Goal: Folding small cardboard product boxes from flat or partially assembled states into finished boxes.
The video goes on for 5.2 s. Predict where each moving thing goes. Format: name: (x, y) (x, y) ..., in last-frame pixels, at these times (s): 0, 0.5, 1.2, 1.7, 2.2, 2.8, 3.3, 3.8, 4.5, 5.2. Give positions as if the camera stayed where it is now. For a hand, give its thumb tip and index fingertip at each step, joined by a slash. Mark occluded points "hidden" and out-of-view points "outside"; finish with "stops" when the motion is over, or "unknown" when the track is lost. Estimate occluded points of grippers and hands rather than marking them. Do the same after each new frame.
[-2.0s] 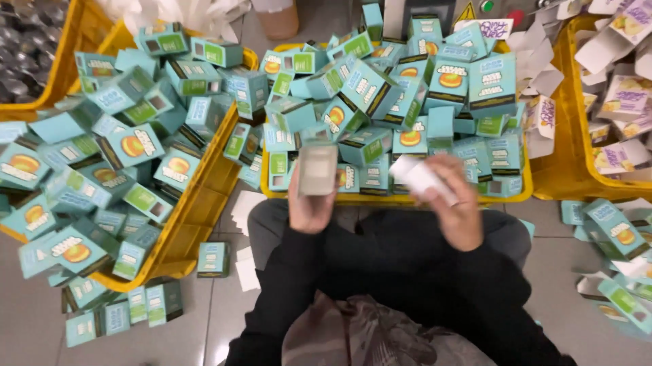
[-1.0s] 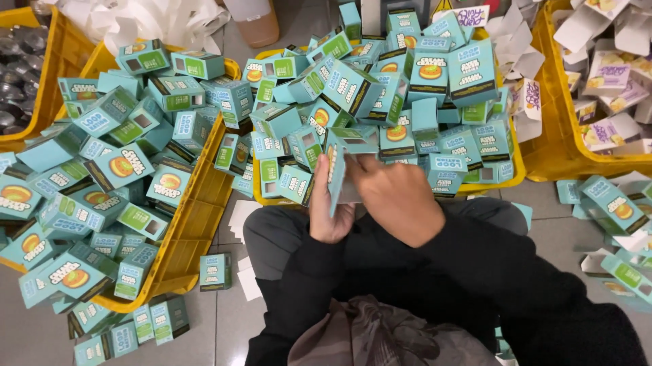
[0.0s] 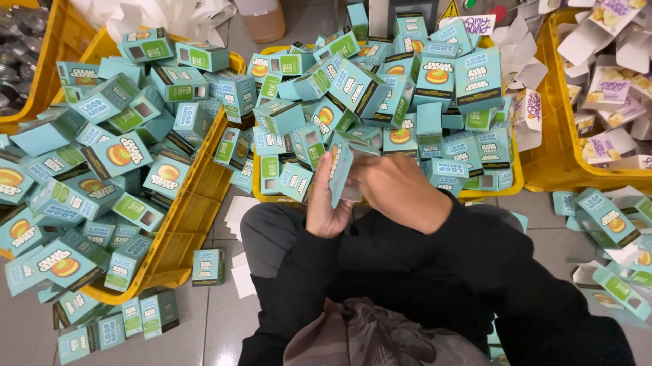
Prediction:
teal cream cracker box: (348, 168) (388, 190) (408, 181) (398, 180) (385, 211) (375, 199) (382, 201) (379, 201) (384, 213) (376, 209)
left hand: (323, 154)/(335, 156) (355, 159)/(366, 154) (398, 206)/(383, 161) (401, 225)/(356, 156) (382, 232)/(371, 201) (405, 235)/(335, 167) (401, 226)/(343, 165) (399, 225)/(338, 163) (404, 224)/(372, 177) (400, 219)/(362, 183)
right hand: (365, 176)/(360, 186) (408, 187)/(385, 154) (411, 209)/(422, 158) (413, 204)/(428, 152) (398, 216)/(403, 206) (385, 199)/(401, 162) (392, 184)/(387, 171) (393, 186)/(381, 175) (388, 209)/(380, 182) (380, 201)/(385, 182)

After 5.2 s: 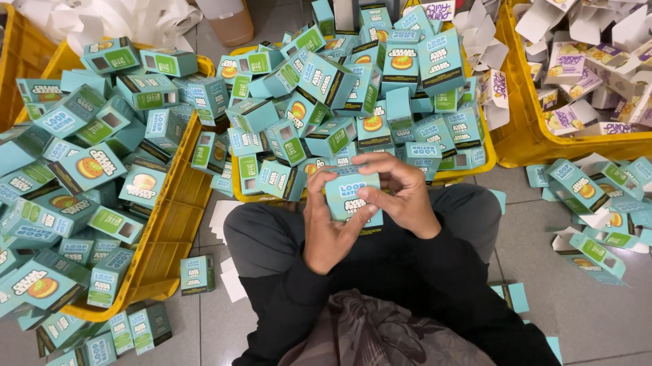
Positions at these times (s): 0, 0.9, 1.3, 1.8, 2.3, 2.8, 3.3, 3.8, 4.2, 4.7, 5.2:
teal cream cracker box: (354, 198) (350, 206) (368, 211) (359, 216) (358, 225) (401, 14) (379, 27) (373, 34) stops
teal cream cracker box: hidden hidden (577, 334) (577, 334) (577, 334) (577, 334) (577, 334) (577, 334) (530, 327) (588, 293) hidden
teal cream cracker box: hidden hidden hidden hidden hidden hidden hidden (515, 322) (530, 297) (549, 261) (571, 221)
left hand: (377, 206)/(337, 174) (365, 210)/(332, 187) (378, 255)/(352, 181) (375, 252)/(340, 186) (370, 261)/(335, 194) (274, 213)/(257, 201) (275, 209)/(263, 200) (276, 208)/(263, 198) (272, 209)/(258, 202) (275, 214)/(263, 206) (284, 215)/(273, 206)
right hand: (358, 191)/(360, 171) (361, 211)/(369, 181) (378, 248)/(383, 172) (371, 243)/(374, 180) (375, 248)/(364, 192) (400, 42)/outside (381, 52)/(380, 5) (591, 248)/(619, 258) (541, 295)/(534, 303) (537, 249)/(553, 239) outside

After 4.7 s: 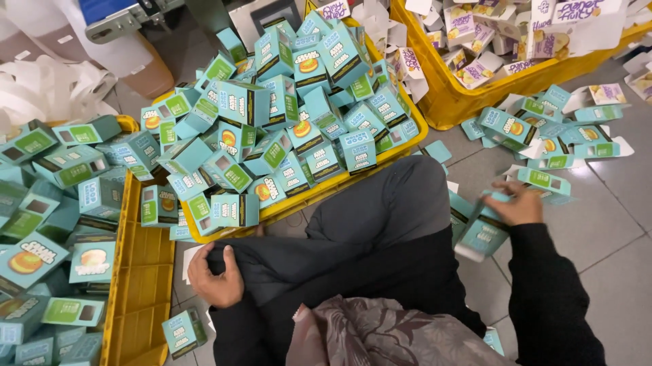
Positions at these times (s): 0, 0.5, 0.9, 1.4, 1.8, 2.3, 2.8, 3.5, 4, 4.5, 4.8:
teal cream cracker box: (483, 230) hidden (420, 150) (347, 230) (351, 215) (347, 232) (327, 201) (255, 229) (248, 225) (238, 212) (229, 222)
teal cream cracker box: (500, 208) (504, 166) (489, 173) (473, 180) stops
left hand: (228, 250)/(212, 246) (237, 248)/(221, 242) (351, 254)/(331, 231) (355, 245)/(329, 221) (351, 219)/(326, 206) (354, 238)/(333, 209) (344, 212)/(299, 168) (251, 239)/(219, 219) (278, 256)/(254, 231) (231, 254)/(217, 241) (222, 256)/(213, 253)
right hand: (485, 200)/(496, 186) (564, 127)/(572, 129) (459, 165)/(462, 157) (379, 227)/(375, 184) (367, 224)/(369, 168) (355, 235)/(350, 209) (341, 167)/(325, 185) (283, 230)/(268, 194) (290, 220)/(285, 177) (262, 215)/(269, 184) (254, 211)/(255, 189)

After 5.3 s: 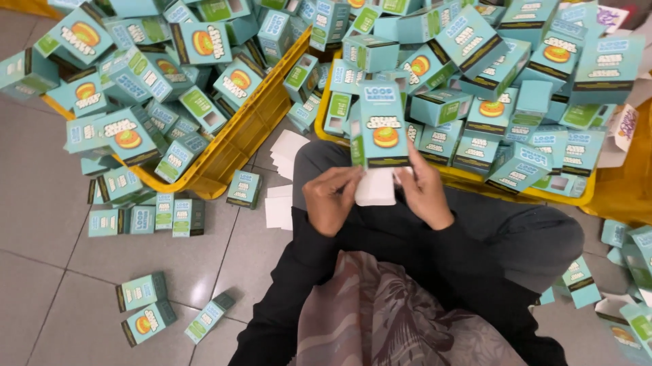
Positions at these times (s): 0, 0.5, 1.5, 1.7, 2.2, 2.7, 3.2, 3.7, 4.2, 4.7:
teal cream cracker box: (380, 124) (421, 136) (418, 152) (419, 153) (421, 158) (387, 125) (424, 142) (418, 143) (428, 155) (390, 134)
white cardboard insert: hidden (284, 145) (292, 140) (297, 137) (287, 163) (411, 166) (445, 170) (448, 176) (449, 185) (521, 171)
left hand: (358, 175)/(364, 170) (281, 207)/(257, 206) (297, 149)/(273, 143) (302, 149)/(278, 131) (279, 177)/(278, 174) (386, 165)/(393, 164) (430, 186)/(429, 172) (427, 187)/(424, 173) (429, 189)/(434, 181) (384, 154)/(348, 131)
right hand: (402, 174)/(404, 140) (445, 168)/(446, 142) (444, 179)/(443, 157) (445, 180)/(445, 158) (449, 182)/(448, 159) (416, 204)/(427, 171) (434, 182)/(474, 147) (446, 180)/(454, 167) (432, 185)/(439, 186) (535, 178)/(535, 157)

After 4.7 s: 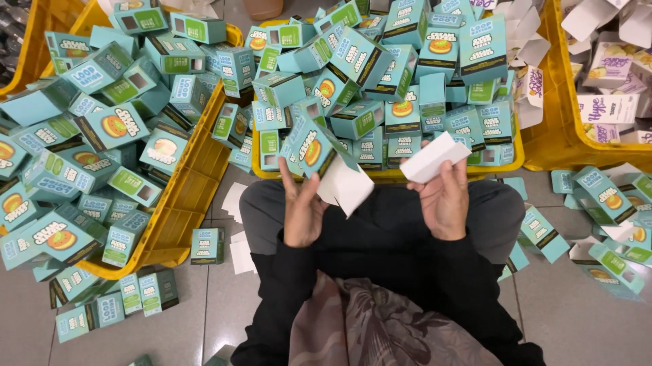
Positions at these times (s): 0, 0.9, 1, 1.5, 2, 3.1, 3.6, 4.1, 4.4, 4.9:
teal cream cracker box: (318, 155) (293, 164) (296, 164) (275, 159) (331, 173) (359, 195) (368, 215) (368, 212) (364, 214) (360, 217)
white cardboard insert: (435, 158) (345, 229) (347, 229) (371, 204) (383, 226) (412, 195) (421, 223) (427, 196) (424, 207) (412, 219)
left hand: (315, 176)/(281, 162) (266, 165)/(291, 165) (265, 165)/(289, 161) (298, 191)/(244, 162) (315, 195)/(297, 156) (363, 213)/(316, 172) (377, 228)/(355, 200) (379, 227)/(342, 194) (380, 231)/(337, 192) (368, 222)/(336, 188)
right hand: (449, 160)/(445, 140) (343, 244)/(337, 226) (346, 243)/(339, 227) (365, 216)/(372, 192) (362, 213)/(362, 202) (373, 207)/(388, 169) (386, 235)/(388, 212) (387, 210)/(393, 182) (382, 214)/(391, 190) (386, 211)/(383, 198)

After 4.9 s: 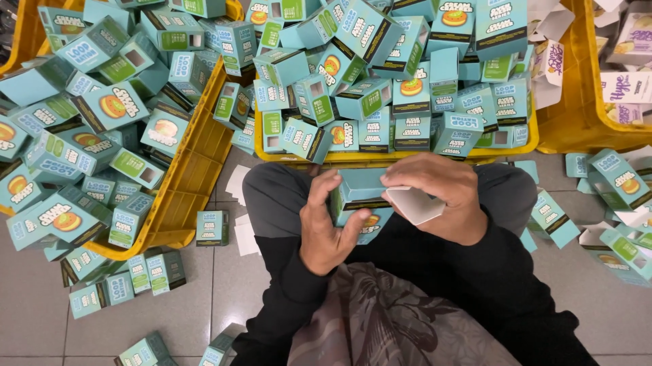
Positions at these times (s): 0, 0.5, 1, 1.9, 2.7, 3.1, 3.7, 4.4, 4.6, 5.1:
teal cream cracker box: (361, 201) (357, 199) (363, 201) (348, 181) (338, 180) (333, 184) (339, 188) (318, 177) (301, 157) (300, 152)
white cardboard insert: (415, 204) (403, 215) (404, 196) (395, 209) (370, 224) (384, 217) (359, 246) (429, 185) (411, 173) (396, 172)
left hand: (369, 207)/(336, 171) (364, 204)/(336, 166) (383, 227)/(352, 152) (365, 205)/(323, 136) (363, 190)/(319, 150) (358, 196)/(307, 164) (357, 197)/(316, 172) (274, 147)/(300, 148) (285, 146)/(305, 144) (276, 138)/(298, 136)
right hand: (388, 195)/(385, 182) (389, 208)/(376, 188) (391, 208)/(375, 187) (380, 210)/(365, 166) (354, 225)/(342, 182) (373, 211)/(357, 184) (353, 242)/(336, 205) (425, 180)/(421, 134) (422, 157)/(397, 145) (402, 175)/(386, 160)

